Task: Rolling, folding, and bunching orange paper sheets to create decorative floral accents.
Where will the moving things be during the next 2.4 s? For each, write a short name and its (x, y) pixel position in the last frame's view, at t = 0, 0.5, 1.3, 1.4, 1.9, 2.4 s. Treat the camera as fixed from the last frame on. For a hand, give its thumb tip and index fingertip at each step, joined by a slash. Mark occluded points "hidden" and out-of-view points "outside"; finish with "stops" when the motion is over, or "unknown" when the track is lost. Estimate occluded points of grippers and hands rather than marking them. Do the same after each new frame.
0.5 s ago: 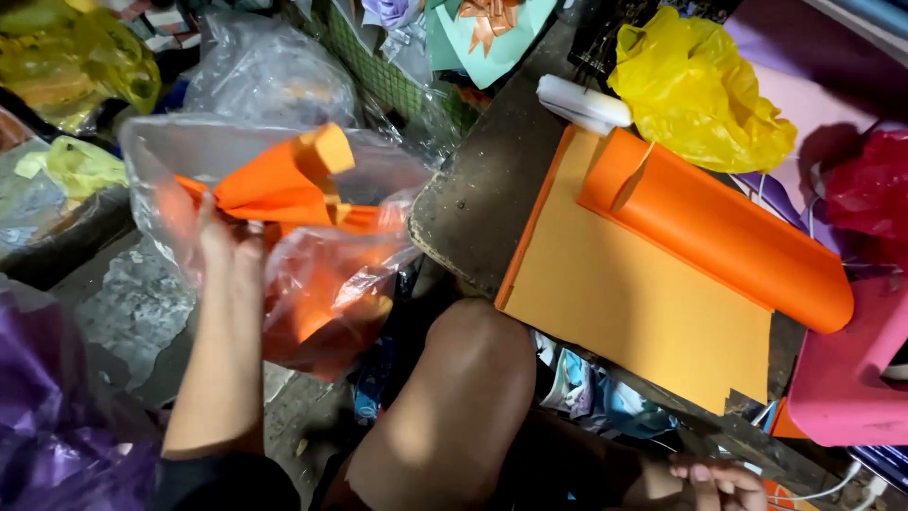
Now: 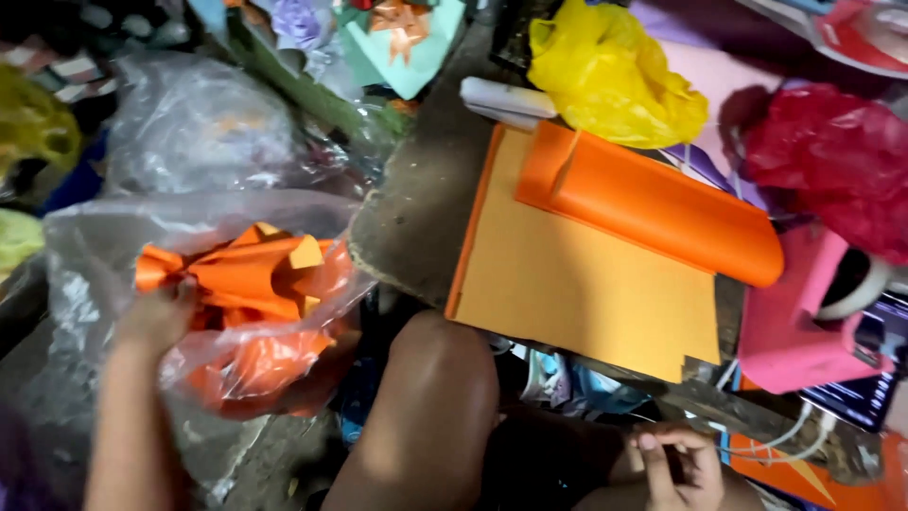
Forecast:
bunched orange paper accent: (244, 273) (250, 233) stops
clear plastic bag of orange paper pieces: (227, 305) (227, 296) (208, 268) stops
curled orange paper sheet: (660, 206) (660, 206) (662, 202) (660, 203) (616, 251) (570, 313)
left hand: (188, 277)/(183, 293) (217, 324)/(226, 300) (341, 348)/(339, 316) (367, 350)/(370, 325) (532, 261)/(518, 160) (467, 268)/(488, 279)
right hand: (643, 435)/(656, 443) (643, 447)/(653, 450) (649, 246)/(663, 192) (658, 235)/(661, 200) (678, 276)/(685, 239) (610, 387)/(663, 329)

